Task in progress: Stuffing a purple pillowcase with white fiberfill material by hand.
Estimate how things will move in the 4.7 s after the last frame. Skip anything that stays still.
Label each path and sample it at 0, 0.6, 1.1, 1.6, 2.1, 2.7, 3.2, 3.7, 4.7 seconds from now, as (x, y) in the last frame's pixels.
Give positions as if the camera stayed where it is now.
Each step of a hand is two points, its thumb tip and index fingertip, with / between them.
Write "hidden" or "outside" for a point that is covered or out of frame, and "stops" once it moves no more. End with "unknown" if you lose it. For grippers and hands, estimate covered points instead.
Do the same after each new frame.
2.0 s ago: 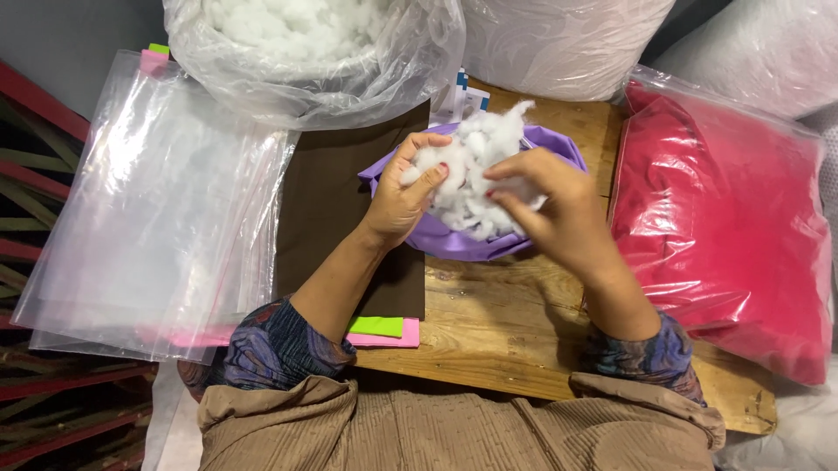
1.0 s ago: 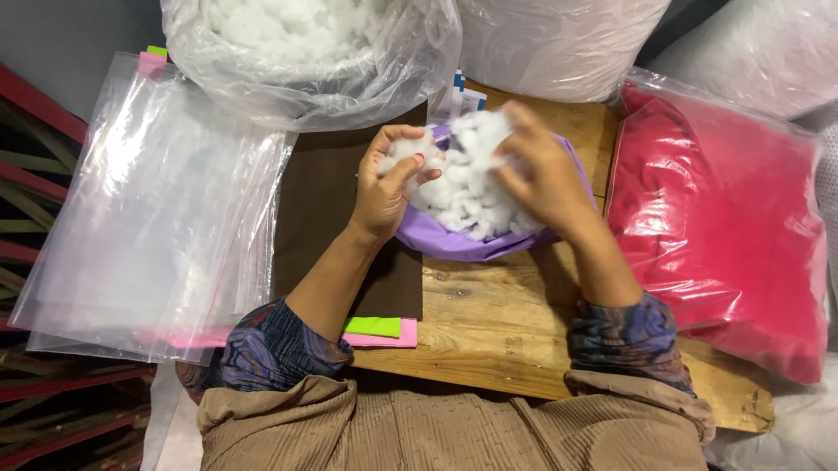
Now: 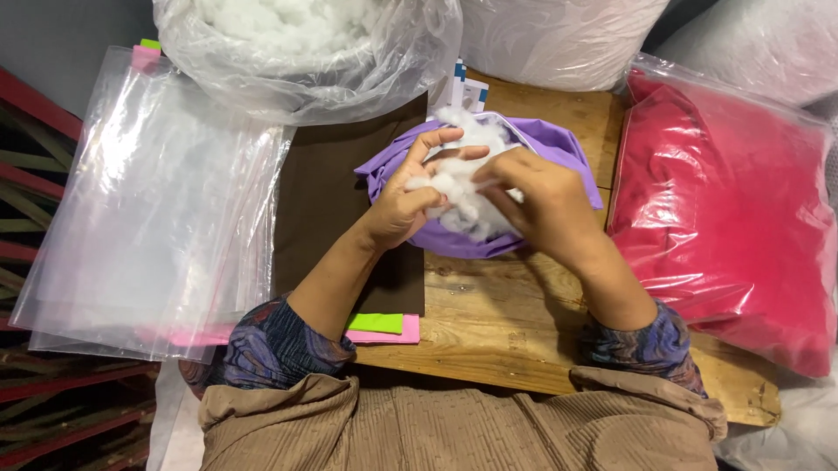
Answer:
handful of white fiberfill: (452, 186) (448, 177) (458, 171) (468, 181) (453, 189) (473, 160) (477, 163) (472, 166) hidden
left hand: (443, 201)/(455, 134) (439, 181)/(450, 130) (435, 183)/(453, 135) (452, 184)/(463, 138) (444, 209)/(467, 141) (443, 197)/(459, 145) (444, 152)/(455, 151) (451, 181)/(466, 135) (492, 197)/(495, 131)
right hand: (480, 188)/(474, 184) (474, 210)/(462, 173) (526, 192)/(528, 180) (505, 181)/(507, 169) (469, 203)/(459, 179) (497, 170)/(505, 158) (507, 179)/(507, 161) (472, 186)/(478, 137) (500, 183)/(496, 142)

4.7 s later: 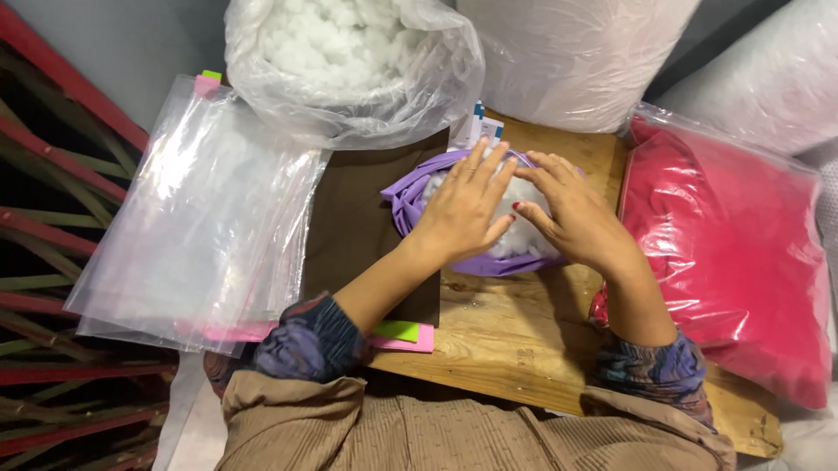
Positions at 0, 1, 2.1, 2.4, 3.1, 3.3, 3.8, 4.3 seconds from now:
handful of white fiberfill: hidden hidden (419, 54) (502, 126) (538, 191) (548, 186) (555, 174) (536, 180)
left hand: (509, 220)/(514, 162) (363, 109)/(357, 78) (406, 54)/(402, 61) (488, 123)/(504, 107) (531, 214)/(547, 178) (528, 202)/(541, 171) (509, 157)/(514, 145) (538, 190)/(535, 185)
right hand: (517, 207)/(514, 171) (399, 126)/(402, 101) (448, 54)/(446, 41) (523, 143)/(520, 121) (546, 201)/(544, 178) (583, 193)/(586, 183) (639, 203)/(652, 179) (559, 193)/(566, 164)

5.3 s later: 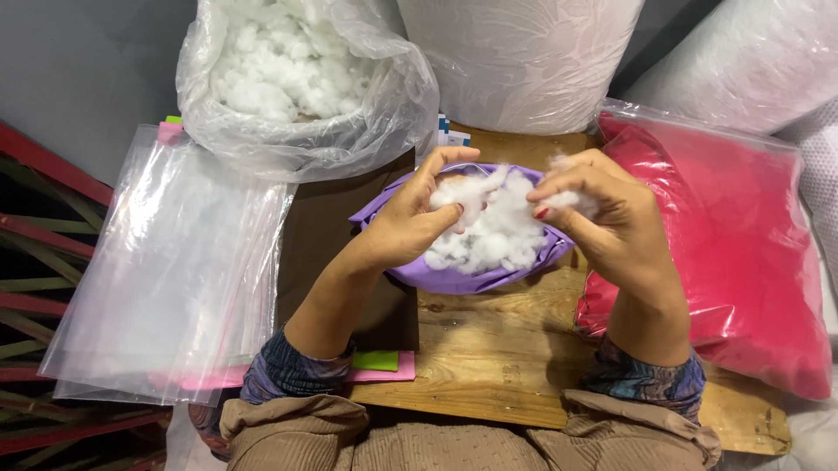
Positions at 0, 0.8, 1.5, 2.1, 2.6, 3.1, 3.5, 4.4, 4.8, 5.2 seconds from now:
handful of white fiberfill: (498, 195) (497, 196) (519, 191) (519, 198) (468, 208) hidden hidden hidden hidden hidden
left hand: (454, 214)/(476, 155) (454, 212)/(459, 123) (456, 175)/(450, 120) (430, 210)/(464, 131) (453, 224)/(466, 189) (437, 240)/(446, 216) (443, 231)/(449, 196) (386, 218)/(387, 203) (495, 231)/(498, 214) (456, 233)/(455, 220)
right hand: (532, 211)/(531, 194) (527, 206)/(529, 185) (537, 205)/(536, 182) (543, 223)/(531, 188) (458, 257)/(459, 211) (488, 247)/(470, 217) (485, 250)/(469, 204) (436, 251)/(415, 234) (569, 218)/(561, 195) (542, 226)/(535, 199)

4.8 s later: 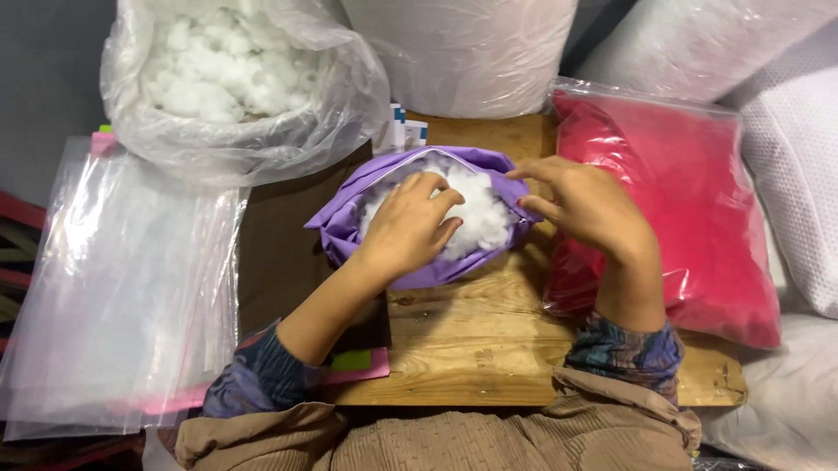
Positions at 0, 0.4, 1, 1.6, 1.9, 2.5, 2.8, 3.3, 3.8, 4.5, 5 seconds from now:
handful of white fiberfill: hidden hidden hidden hidden hidden hidden hidden (235, 100) (193, 53) (431, 161) (400, 159)
left hand: (454, 222)/(456, 205) (420, 226)/(418, 213) (390, 207)/(386, 202) (415, 201)/(413, 155) (409, 202)/(408, 169) (425, 240)/(416, 189) (354, 159)/(336, 112) (225, 116)/(212, 86) (185, 61)/(185, 56) (421, 168)/(419, 147) (402, 140)/(409, 135)
right hand: (524, 204)/(515, 181) (503, 212)/(495, 185) (449, 231)/(451, 207) (420, 205)/(423, 160) (424, 206)/(424, 168) (432, 214)/(418, 179) (366, 182)/(347, 135) (244, 123)/(225, 82) (203, 57)/(185, 26) (423, 183)/(421, 148) (409, 217)/(390, 182)

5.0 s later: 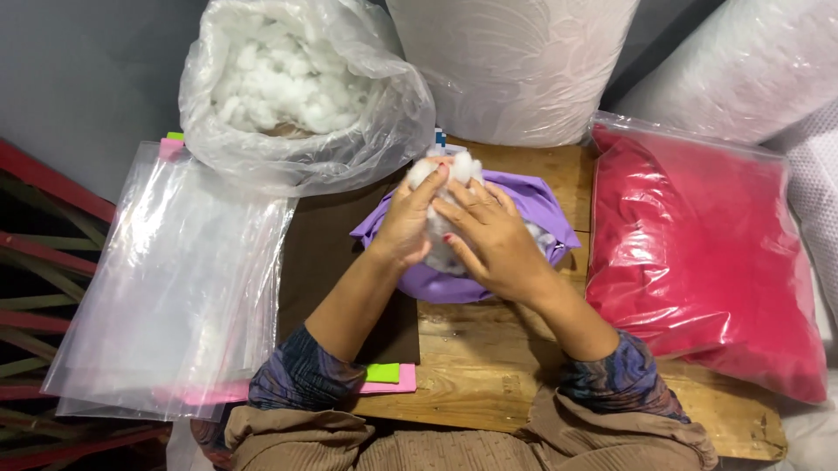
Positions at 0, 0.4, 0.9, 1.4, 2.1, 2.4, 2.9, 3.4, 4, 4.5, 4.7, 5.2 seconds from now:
handful of white fiberfill: (444, 181) (455, 202) (446, 196) (446, 199) (472, 241) (486, 234) (484, 232) (487, 225) (479, 229) (475, 239) (461, 240) (496, 203)
left hand: (447, 163)/(454, 158) (464, 199)/(461, 177) (452, 208)/(451, 179) (458, 220)/(466, 183) (452, 271)/(490, 169) (452, 260)/(492, 166) (457, 247)/(492, 210) (432, 221)/(455, 188) (455, 241)/(480, 197) (452, 237)/(476, 175) (474, 252)/(489, 183) (456, 216)/(470, 161)
right hand: (448, 236)/(433, 202) (499, 218)/(509, 178) (569, 202)/(592, 153) (532, 206)/(539, 196) (514, 241)/(515, 234) (552, 234)/(553, 225) (548, 232)/(544, 218) (549, 236)/(548, 222) (505, 232)/(495, 220) (520, 256)/(512, 249) (477, 256)/(476, 254) (591, 200)/(593, 180)

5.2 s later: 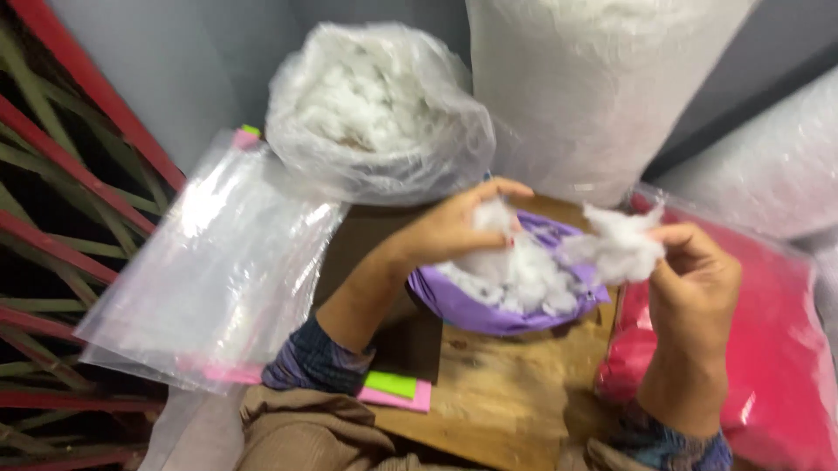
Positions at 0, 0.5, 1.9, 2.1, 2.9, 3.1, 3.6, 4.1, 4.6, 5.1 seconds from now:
handful of white fiberfill: (550, 238) (508, 239) (507, 227) (511, 221) (525, 219) (553, 236) (523, 246) (564, 248) (553, 249) (510, 253)
left hand: (511, 243)/(532, 196) (508, 191)/(509, 181) (510, 206)/(507, 189) (506, 198)/(503, 184) (514, 218)/(512, 193) (503, 219)/(508, 188) (521, 254)/(536, 214) (525, 239)/(528, 204) (519, 236)/(518, 230) (463, 251)/(480, 228)
right hand: (644, 252)/(646, 234) (547, 286)/(545, 231) (503, 269)/(511, 264) (537, 256)/(541, 248) (576, 256)/(565, 240) (631, 269)/(637, 258) (544, 284)/(540, 270) (612, 265)/(627, 253) (591, 265)/(599, 249) (555, 264)/(551, 246)

